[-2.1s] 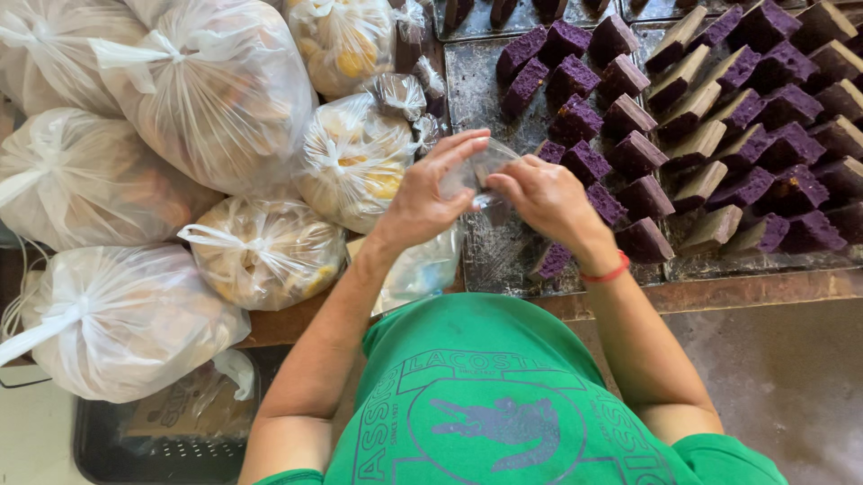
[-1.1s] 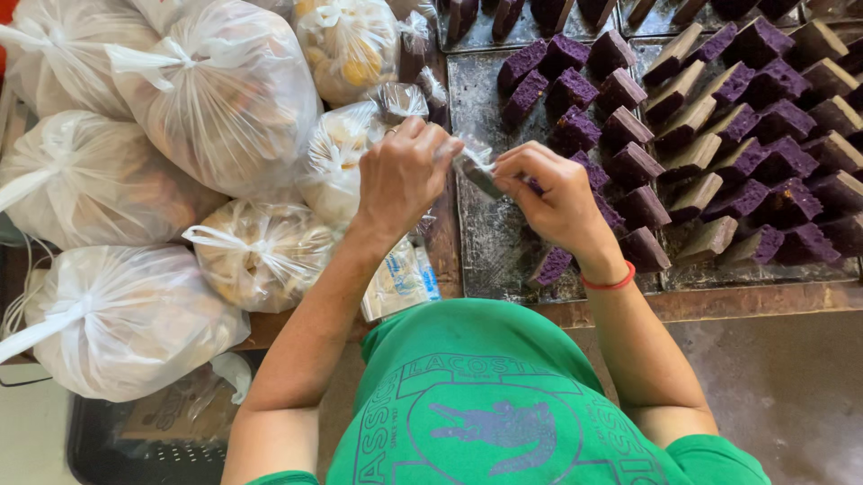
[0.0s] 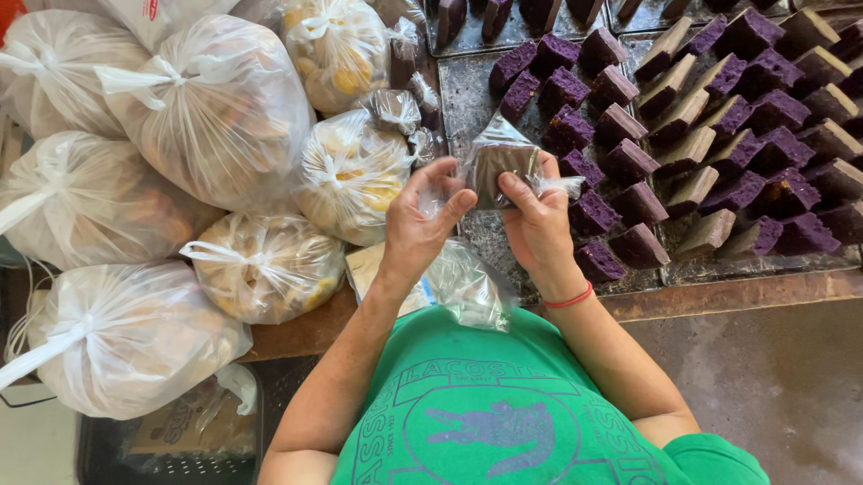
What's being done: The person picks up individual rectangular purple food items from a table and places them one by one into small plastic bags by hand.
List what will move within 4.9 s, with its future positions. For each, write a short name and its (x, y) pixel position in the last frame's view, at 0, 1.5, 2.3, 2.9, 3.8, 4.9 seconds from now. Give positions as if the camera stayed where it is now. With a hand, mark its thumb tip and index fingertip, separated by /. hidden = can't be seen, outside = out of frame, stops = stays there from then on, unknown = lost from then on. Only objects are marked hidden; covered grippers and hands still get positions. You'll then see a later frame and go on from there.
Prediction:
purple cake slice: (503, 174) (484, 198) (463, 164) (510, 166) (495, 183) (473, 215)
small clear plastic bag: (500, 162) (484, 195) (465, 157) (506, 159) (483, 180) (473, 206)
bunch of empty clear plastic bags: (469, 286) (474, 293) (470, 275) (465, 259) (466, 264) (449, 272)
left hand: (468, 194)/(444, 162) (437, 193)/(450, 192) (475, 187)/(458, 157) (483, 173)/(473, 155) (488, 189)/(447, 134) (442, 165)/(445, 158)
right hand: (512, 177)/(520, 151) (482, 232)/(498, 170) (491, 177)/(490, 161) (498, 175)/(501, 154) (503, 160)/(504, 155) (528, 156)/(525, 164)

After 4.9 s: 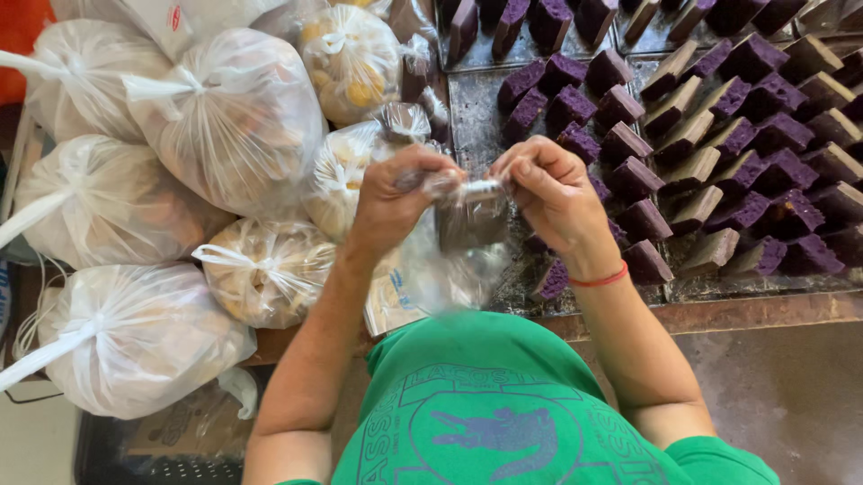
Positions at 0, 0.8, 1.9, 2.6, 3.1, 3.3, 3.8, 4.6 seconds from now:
purple cake slice: (473, 221) (468, 234) (449, 48) (407, 15) stops
small clear plastic bag: (473, 212) (467, 225) (447, 43) (407, 17) stops
small clear plastic bag: hidden hidden hidden (471, 227) (483, 249) (485, 221) (458, 228) (473, 239)
bunch of empty clear plastic bags: (449, 276) hidden hidden (419, 260) (419, 283) (416, 280) (405, 289) (420, 290)
left hand: (443, 172)/(446, 165) (453, 201)/(462, 191) (422, 190)/(423, 182) (450, 154)/(439, 140) (458, 182)/(467, 171) (447, 193)/(442, 154) (458, 194)/(459, 184) (462, 202)/(462, 207)
right hand: (526, 163)/(524, 171) (475, 186)/(468, 187) outside/(455, 5) (473, 192)/(473, 197) (485, 173)/(465, 186) (501, 163)/(497, 174) (479, 189)/(483, 196) (469, 201)/(484, 191)

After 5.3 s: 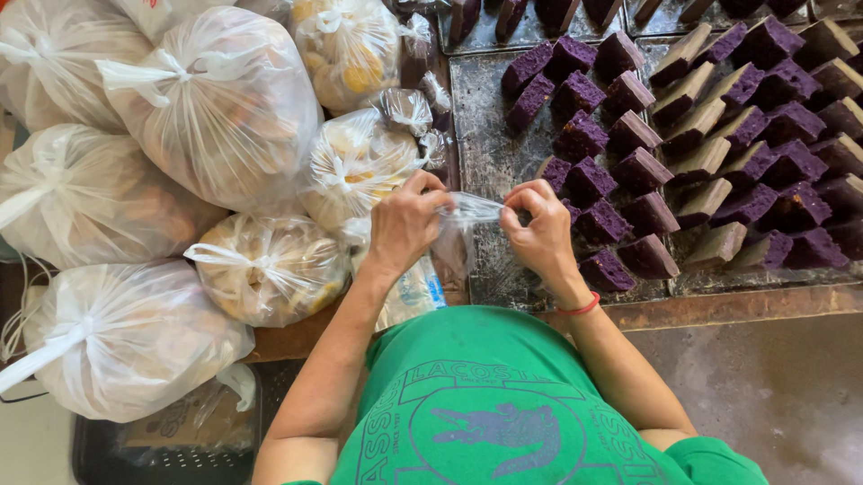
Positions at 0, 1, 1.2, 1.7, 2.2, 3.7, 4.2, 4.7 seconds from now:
purple cake slice: (553, 174) (528, 152) (506, 178) (498, 182) (494, 188) (464, 171) (485, 191) (469, 227)
small clear plastic bag: (467, 220) (496, 198) (477, 183) (484, 187) (480, 188) (458, 173) (483, 166) (467, 203)
bunch of empty clear plastic bags: (418, 276) (436, 252) (438, 264) (439, 269) (435, 269) (416, 261) (410, 259) (399, 234)
left hand: (445, 213)/(459, 206) (480, 199)/(494, 191) (487, 190)/(501, 165) (481, 198)/(488, 156) (478, 207)/(491, 157) (445, 186)/(451, 150) (473, 182)/(472, 139) (462, 183)/(461, 164)
right hand: (504, 211)/(508, 211) (538, 170)/(556, 138) (512, 195)/(524, 160) (499, 199)/(516, 177) (492, 200)/(499, 166) (463, 200)/(465, 170) (501, 194)/(514, 183) (494, 163)/(500, 174)

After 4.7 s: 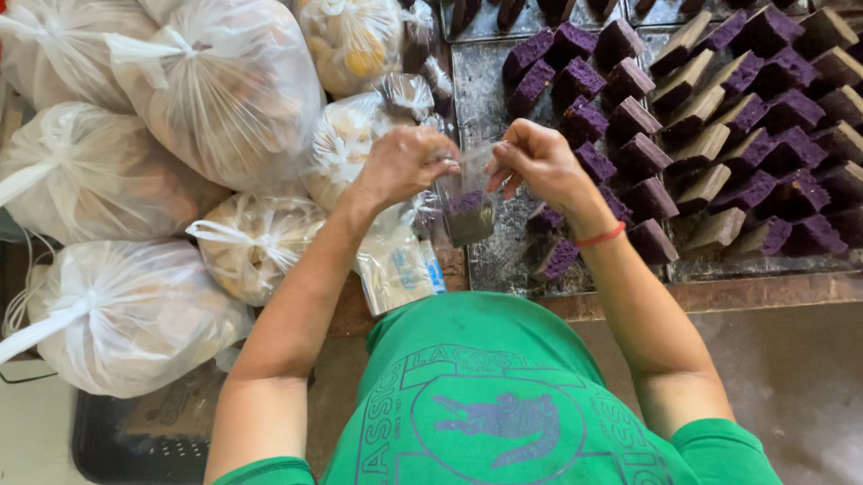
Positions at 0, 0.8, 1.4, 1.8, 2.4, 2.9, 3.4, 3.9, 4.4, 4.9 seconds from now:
purple cake slice: (468, 216) (459, 163) (489, 223) (476, 190) (437, 187) (328, 80) stops
small clear plastic bag: (467, 193) (460, 160) (487, 213) (472, 188) (435, 180) (330, 76) stops
purple cake slice: (545, 217) (545, 217) (545, 217) (545, 217) (545, 217) (545, 217) (545, 217) (545, 217) (545, 217) (552, 195)
small clear plastic bag: hidden hidden hidden hidden hidden (415, 202) (491, 193) (462, 204) (473, 195) (475, 200)
bunch of empty clear plastic bags: (398, 222) (400, 229) (400, 285) (420, 272) (408, 263) (404, 237) (432, 247) (442, 260) (450, 258) (429, 259)
left hand: (461, 171)/(460, 152) (451, 144)/(447, 142) (477, 194)/(483, 205) (460, 170)/(452, 168) (404, 177)/(407, 177) (390, 106)/(404, 103) (461, 148)/(463, 148) (468, 180)/(471, 181) (452, 172)/(460, 173) (457, 190)/(468, 175)
right hand: (493, 151)/(499, 162) (488, 165)/(495, 162) (481, 173)/(478, 169) (471, 189)/(464, 181) (450, 139)/(454, 142) (421, 195)/(423, 195) (523, 134)/(517, 149) (483, 165)/(502, 162) (500, 195)/(505, 195) (557, 214)/(547, 192)

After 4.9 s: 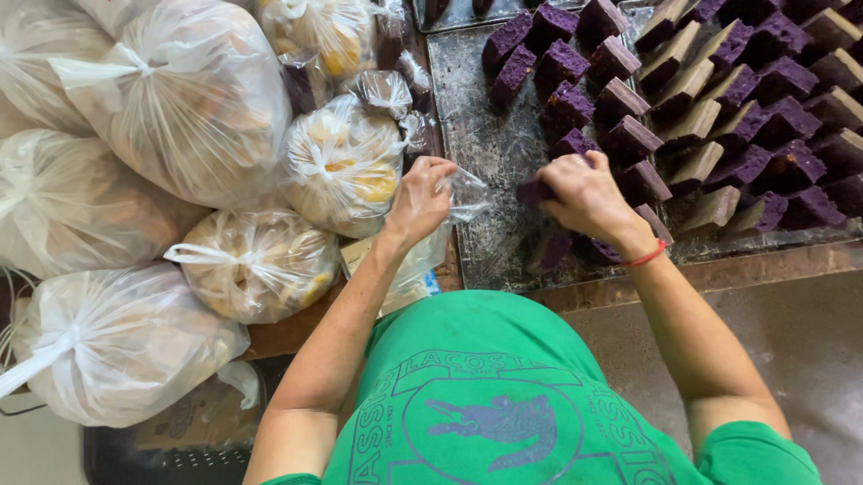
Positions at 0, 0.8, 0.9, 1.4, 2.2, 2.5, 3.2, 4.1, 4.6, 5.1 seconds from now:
purple cake slice: (535, 193) (486, 179) (492, 192) (474, 177) (479, 178) (479, 191) hidden (460, 204) (467, 203) (450, 197)
small clear plastic bag: (464, 195) (472, 182) (486, 192) (465, 178) (478, 161) (483, 180) (475, 139) (457, 199) (466, 195) (450, 190)
bunch of empty clear plastic bags: (422, 259) (431, 254) (414, 238) (429, 258) (416, 266) (410, 253) (394, 219) (419, 271) (404, 279) (416, 264)
left hand: (445, 186)/(455, 170) (466, 188)/(473, 144) (473, 195)/(483, 150) (459, 187)/(465, 137) (450, 178)/(455, 127) (457, 178)/(458, 155) (446, 154)/(447, 143) (446, 166)/(459, 171) (455, 181)/(452, 172) (427, 172)/(433, 173)
right hand: (548, 203)/(537, 182) (491, 199)/(495, 162) (493, 199)/(495, 159) (479, 189)/(472, 149) (513, 168)/(523, 162) (522, 187)/(535, 180) (514, 144)/(508, 145) (462, 186)/(460, 180) (468, 177)/(460, 173) (463, 175)/(461, 172)

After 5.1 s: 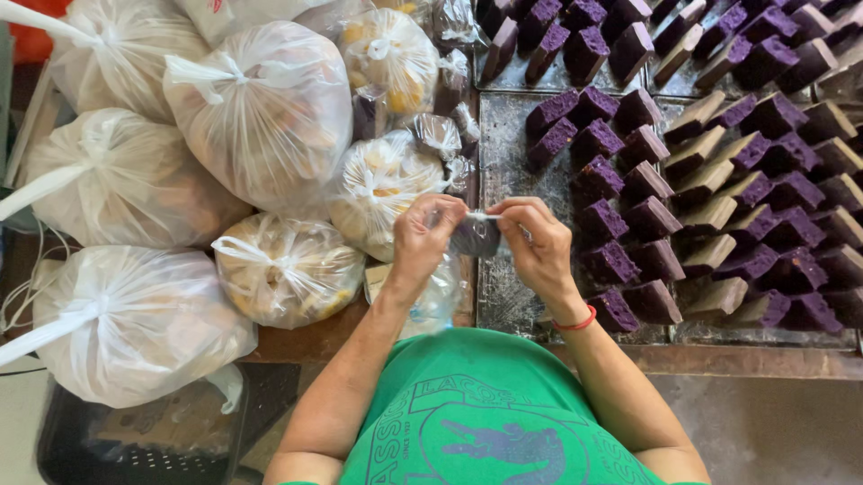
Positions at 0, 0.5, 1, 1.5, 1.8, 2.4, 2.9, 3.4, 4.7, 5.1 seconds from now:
purple cake slice: (476, 236) outside (445, 28) (445, 28) (445, 28) (445, 28) (445, 28) (445, 28) (445, 28) hidden
small clear plastic bag: (476, 229) outside (450, 29) (450, 29) (450, 29) (450, 29) (450, 29) (450, 29) (450, 29) hidden
purple cake slice: (597, 179) (597, 179) (597, 179) (597, 179) (597, 179) (539, 174) (539, 183) (523, 201) (504, 173) (505, 259)
small clear plastic bag: hidden hidden (509, 231) (478, 244) (488, 230) (501, 232) (503, 229) (506, 204) (495, 178) (499, 250)
bunch of empty clear plastic bags: (436, 292) (441, 267) (458, 261) (455, 295) (448, 281) (471, 264) (439, 276) (451, 270) (436, 272) (428, 305)
left hand: (463, 209)/(466, 210) (449, 202)/(445, 165) (492, 164)/(489, 155) (468, 197)/(477, 211) (468, 215)/(466, 202) (512, 200)/(509, 162) (485, 205)/(504, 176) (501, 216)/(515, 172) (486, 186)/(489, 195) (497, 225)/(495, 220)
right hand: (499, 217)/(498, 215) (506, 6)/outside (528, 190)/(516, 200) (486, 215)/(496, 206) (519, 194)/(530, 187) (557, 181)/(561, 171) (531, 197)/(566, 163) (516, 212)/(536, 181) (515, 222)/(515, 217) (509, 218)/(500, 215)

